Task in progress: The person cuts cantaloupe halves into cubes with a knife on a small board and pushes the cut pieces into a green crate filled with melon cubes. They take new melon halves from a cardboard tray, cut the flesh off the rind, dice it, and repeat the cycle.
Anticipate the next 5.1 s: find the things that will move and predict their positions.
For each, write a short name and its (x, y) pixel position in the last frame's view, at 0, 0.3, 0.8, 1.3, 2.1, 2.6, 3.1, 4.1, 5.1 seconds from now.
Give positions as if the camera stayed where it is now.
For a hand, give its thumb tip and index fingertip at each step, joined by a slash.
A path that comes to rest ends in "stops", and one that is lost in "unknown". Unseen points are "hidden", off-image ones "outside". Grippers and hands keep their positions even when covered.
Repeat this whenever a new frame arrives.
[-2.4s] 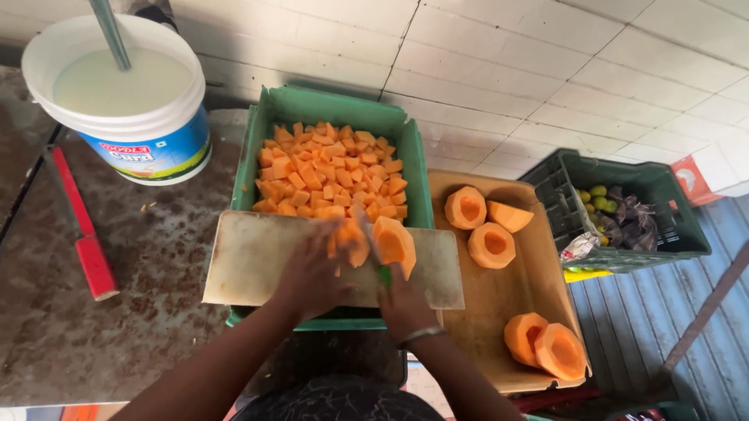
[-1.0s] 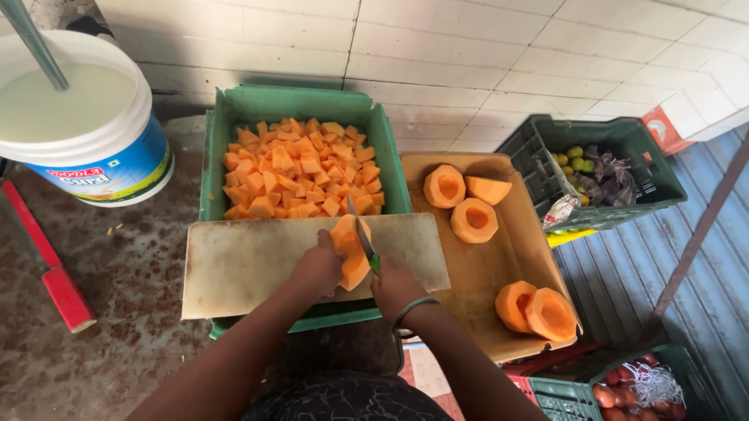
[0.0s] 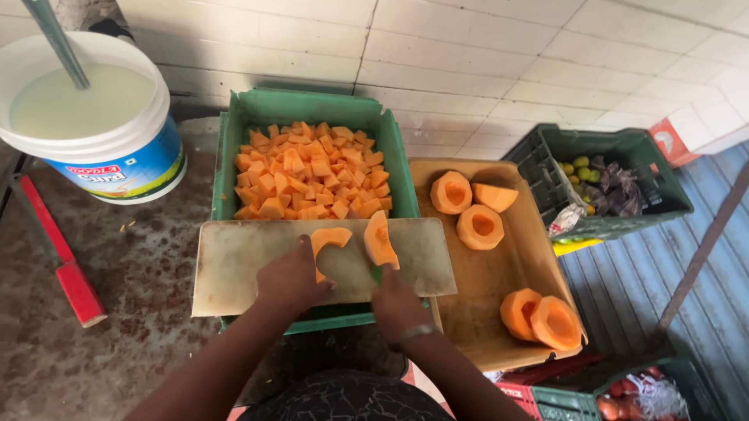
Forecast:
green-handled knife: (373, 264) (354, 263) (348, 254) (339, 271) (380, 250) (427, 276) (394, 261) (361, 264) (493, 248)
peeled cantaloupe piece: (324, 243) (326, 248) (325, 254) (327, 253) (357, 241) hidden hidden hidden hidden
curved cantaloupe slice: (379, 240) (379, 240) (379, 240) (379, 240) (379, 240) (398, 258) (374, 261) (359, 262) hidden
left hand: (332, 291)/(300, 238) (325, 287)/(303, 238) (320, 289)/(308, 245) (308, 285)/(309, 253) (350, 282)/(363, 255) (390, 272)/(413, 246) (364, 283)/(363, 251) (344, 280)/(334, 264) (356, 177)/(359, 157)
right hand: (378, 292)/(385, 273) (376, 293)/(377, 288) (366, 294)/(371, 281) (366, 301)/(366, 296) (385, 293)/(392, 283) (420, 315)/(426, 309) (404, 303)/(409, 285) (380, 309)/(385, 297) (476, 273)/(488, 275)

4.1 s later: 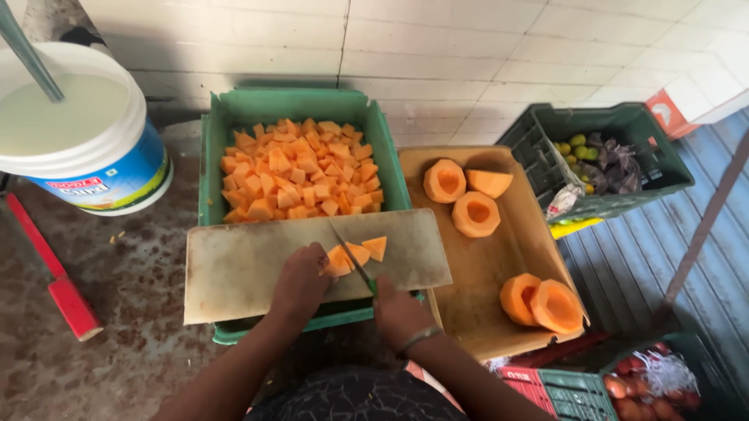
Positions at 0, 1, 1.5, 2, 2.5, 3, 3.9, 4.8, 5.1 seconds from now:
green-handled knife: (353, 257) (489, 229) (470, 197) (539, 257) (377, 204) (375, 261) (361, 249) (358, 294) (352, 245)
peeled cantaloupe half: (476, 214) (476, 214) (483, 221) (496, 277) (354, 237) (357, 244) (333, 258) (321, 262) (301, 251)
left hand: (337, 275)/(325, 260) (341, 170)/(342, 149) (285, 288)/(283, 280) (372, 274)/(368, 271) (352, 234)/(329, 232) (341, 249)/(320, 239) (320, 257)/(308, 240) (308, 252)/(304, 222) (318, 292)/(271, 240)
right hand: (376, 301)/(381, 288) (473, 255)/(486, 256) (463, 233)/(478, 213) (506, 274)/(513, 274) (361, 272)/(376, 244) (388, 303)/(397, 289) (376, 290)/(379, 272) (363, 314)/(367, 303) (367, 290)/(375, 274)

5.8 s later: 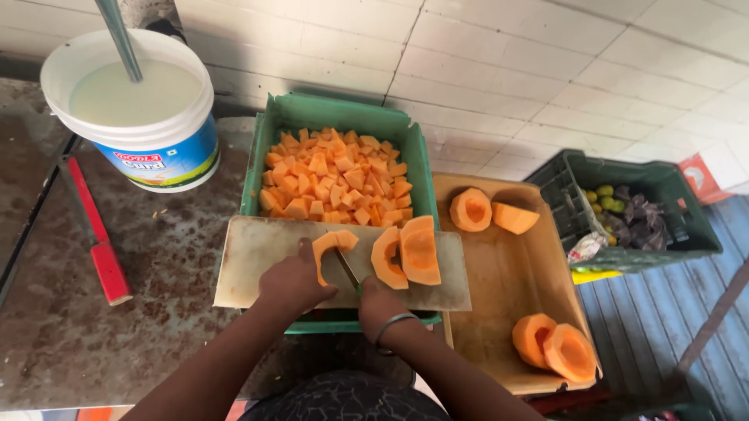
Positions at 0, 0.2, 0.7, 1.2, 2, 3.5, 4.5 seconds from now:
green-handled knife: (348, 269) (348, 262) (347, 250) (342, 259) (418, 281) (369, 270) (420, 279)
curved cantaloupe slice: (386, 257) (386, 257) (386, 257) (386, 257) (386, 257) (350, 264) (365, 235)
left hand: (334, 293)/(298, 240) (332, 294)/(299, 240) (326, 289)/(309, 247) (310, 275)/(301, 264) (371, 239)/(372, 221) (336, 275)/(327, 271) (379, 278)/(392, 255)
right hand: (369, 299)/(369, 294) (366, 294)/(365, 274) (365, 289)/(369, 280) (362, 292)/(365, 285) (415, 317)/(421, 314) (383, 314)/(389, 297) (417, 318)/(422, 310)

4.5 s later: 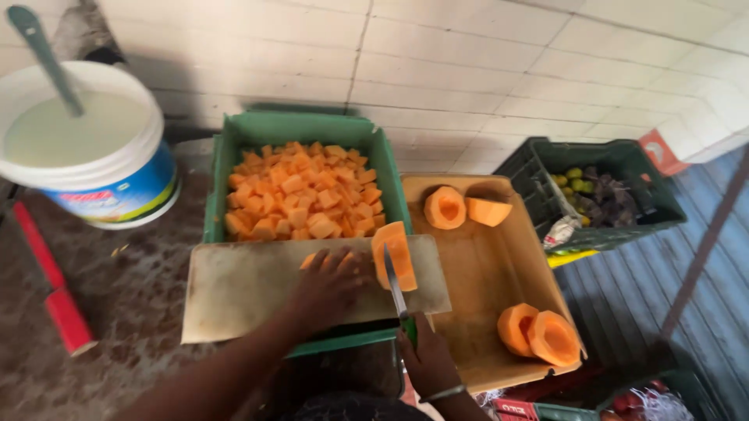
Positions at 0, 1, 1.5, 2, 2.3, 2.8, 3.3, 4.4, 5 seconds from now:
green-handled knife: (398, 292) (407, 296) (377, 277) (375, 309) (368, 276) (350, 290) (342, 286) (323, 291) (326, 307)
peeled cantaloupe piece: (394, 256) (369, 279) (368, 275) (362, 278) (328, 268) (327, 267) (331, 270) (329, 274) (327, 267)
left hand: (356, 298)/(365, 273) (363, 281)/(353, 261) (362, 276)/(353, 261) (368, 280)/(357, 250) (322, 296)/(310, 254) (320, 308)/(306, 259) (315, 307)/(313, 260) (307, 302)/(297, 282) (299, 296)/(292, 292)
right hand: (400, 333)/(404, 323) (409, 326)/(412, 322) (391, 307)/(396, 299) (384, 340)/(390, 324) (378, 323)/(382, 302) (369, 315)/(370, 312) (367, 327)/(367, 312) (355, 325)/(355, 313) (353, 329)/(351, 321)

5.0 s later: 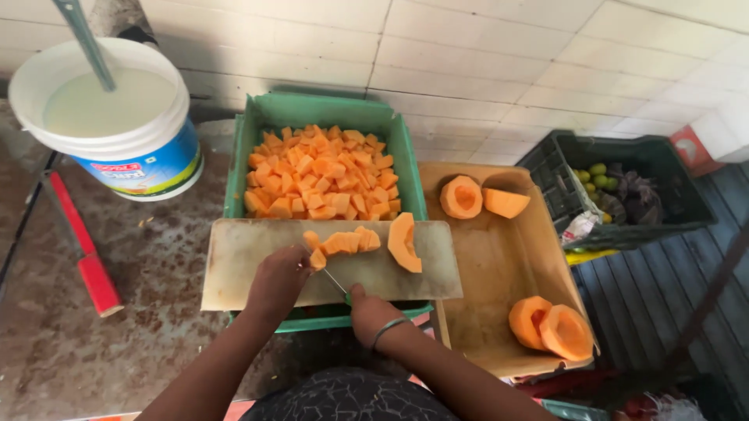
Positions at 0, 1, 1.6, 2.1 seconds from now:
green-handled knife: (336, 284) (401, 286) (360, 272) (354, 262)
curved cantaloupe slice: (404, 242) (377, 256) (332, 258) (333, 258)
left hand: (310, 271)/(303, 266) (382, 246)/(391, 226) (326, 277)/(308, 260) (326, 282)/(308, 273)
right hand: (360, 308)/(360, 300) (400, 319)/(406, 311) (382, 301)/(382, 293) (373, 297)/(381, 288)

